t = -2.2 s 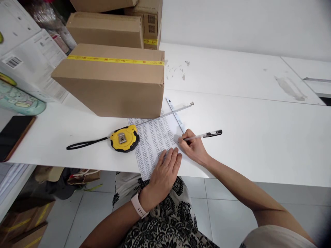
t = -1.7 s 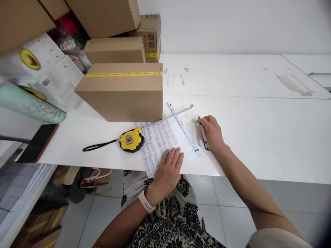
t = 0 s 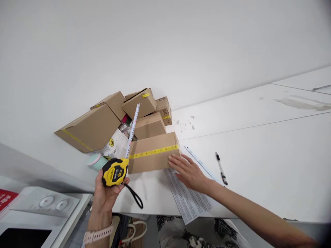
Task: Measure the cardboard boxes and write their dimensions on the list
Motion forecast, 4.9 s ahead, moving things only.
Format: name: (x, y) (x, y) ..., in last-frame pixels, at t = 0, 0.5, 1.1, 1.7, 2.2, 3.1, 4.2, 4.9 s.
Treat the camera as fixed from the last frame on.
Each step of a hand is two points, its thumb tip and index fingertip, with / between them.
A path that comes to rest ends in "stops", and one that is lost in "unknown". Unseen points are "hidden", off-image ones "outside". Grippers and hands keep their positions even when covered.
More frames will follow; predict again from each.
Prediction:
yellow and black tape measure: (115, 172) (116, 198) (119, 190) (120, 194) (121, 192) (124, 212) (155, 234) (143, 229)
cardboard box with yellow tape stripe: (154, 153) (163, 172) (163, 172) (164, 170) (164, 170) (162, 166) stops
left hand: (106, 168)/(114, 164) (110, 193)/(116, 193) (116, 183)/(119, 182) (116, 186)/(121, 192) (114, 185)/(122, 192) (108, 215)/(127, 201) (140, 225)/(162, 225) (133, 234)/(145, 211)
right hand: (176, 171)/(166, 162) (206, 181)/(200, 172) (189, 151)/(181, 146) (183, 156)/(177, 152) (183, 156)/(176, 153) (176, 173)/(172, 161) (163, 143)/(158, 145) (182, 128)/(176, 125)

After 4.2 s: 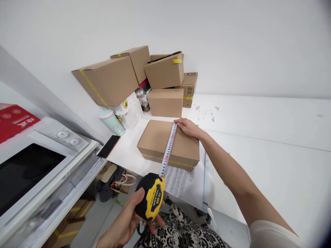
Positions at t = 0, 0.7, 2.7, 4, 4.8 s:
yellow and black tape measure: (151, 196) (140, 187) (167, 207) (135, 152) (144, 141)
cardboard box with yellow tape stripe: (169, 144) (169, 144) (169, 144) hidden (179, 126)
left hand: (143, 188)/(159, 193) (134, 192)/(145, 176) (154, 202)/(177, 214) (129, 156)/(136, 143) (147, 146)/(145, 132)
right hand: (178, 123)/(172, 123) (210, 114)/(203, 108) (181, 118)/(185, 121) unknown

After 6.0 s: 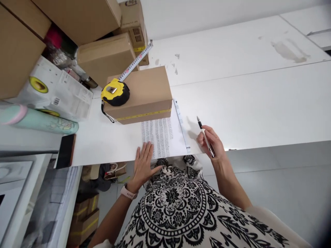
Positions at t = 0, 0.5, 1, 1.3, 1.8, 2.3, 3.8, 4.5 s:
black and clear pen: (206, 137) (197, 134) (194, 134) (200, 124) (199, 130) stops
left hand: (162, 163)/(154, 144) (180, 157)/(179, 141) (180, 151)/(183, 141) stops
right hand: (205, 130)/(201, 128) (199, 126)/(187, 129) (177, 131)/(180, 129) (181, 128)/(183, 130) (179, 132)/(184, 133) (177, 133)/(182, 134) (179, 132)/(184, 134) (180, 131)/(185, 133)

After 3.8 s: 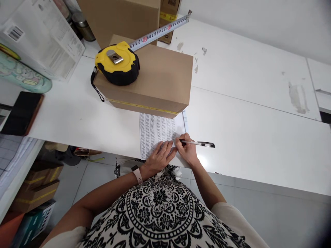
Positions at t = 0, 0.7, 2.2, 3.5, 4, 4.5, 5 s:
yellow and black tape measure: (117, 64) (117, 64) (117, 64) (117, 64) (117, 64) (116, 57) (77, 45)
black and clear pen: (195, 143) (197, 142) (200, 143) (216, 155) (203, 149) (196, 160) (196, 160)
left hand: (171, 156)/(175, 148) (170, 156)/(175, 148) (170, 156)/(175, 148) (169, 157)/(176, 148) (131, 112)/(108, 87) (134, 73)/(94, 33) (56, 23)/(65, 26)
right hand: (176, 138)/(180, 143) (178, 138)/(182, 142) (179, 137)/(183, 142) (183, 135)/(185, 138) (198, 133)/(193, 124) (197, 131)/(192, 124) (199, 131)/(197, 122)

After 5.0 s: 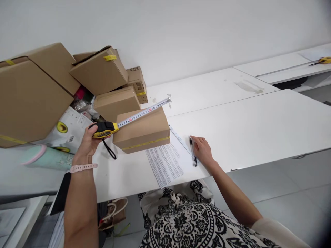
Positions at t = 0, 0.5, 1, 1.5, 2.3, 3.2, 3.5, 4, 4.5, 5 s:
yellow and black tape measure: (104, 130) (102, 125) (100, 127) (100, 131) (94, 138) (84, 154) (85, 154) (100, 177) (164, 170) (165, 169)
cardboard box with yellow tape stripe: (142, 130) (142, 130) (140, 131) (141, 132) (138, 134) stops
left hand: (98, 126)/(99, 125) (100, 118)/(103, 121) (97, 120)/(100, 124) (97, 124)/(100, 127) (89, 131)/(93, 134) (75, 148)/(83, 149) (75, 148)/(84, 148) (91, 178)/(103, 170) (165, 170)/(169, 161) (163, 166)/(169, 161)
right hand: (196, 143)/(190, 137) (184, 125)/(179, 120) (159, 127)/(163, 112) (160, 127)/(161, 115) (155, 124)/(154, 112) (155, 124)/(153, 111) (155, 124)/(152, 111) (149, 105)/(147, 96) (132, 112)/(127, 110) (134, 115)/(133, 116)

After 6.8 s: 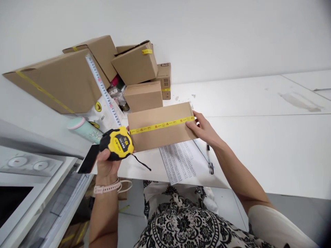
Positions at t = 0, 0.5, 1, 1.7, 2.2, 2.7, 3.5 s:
yellow and black tape measure: (117, 144) (163, 170) (180, 172) (188, 187) (186, 195) (180, 188) (148, 118)
left hand: (111, 149)/(116, 130) (160, 169)/(167, 153) (185, 168)/(191, 168) (198, 189)/(195, 179) (193, 202)/(191, 184) (194, 204)/(187, 174) (155, 125)/(146, 102)
right hand: (186, 121)/(187, 110) (178, 104)/(177, 100) unknown

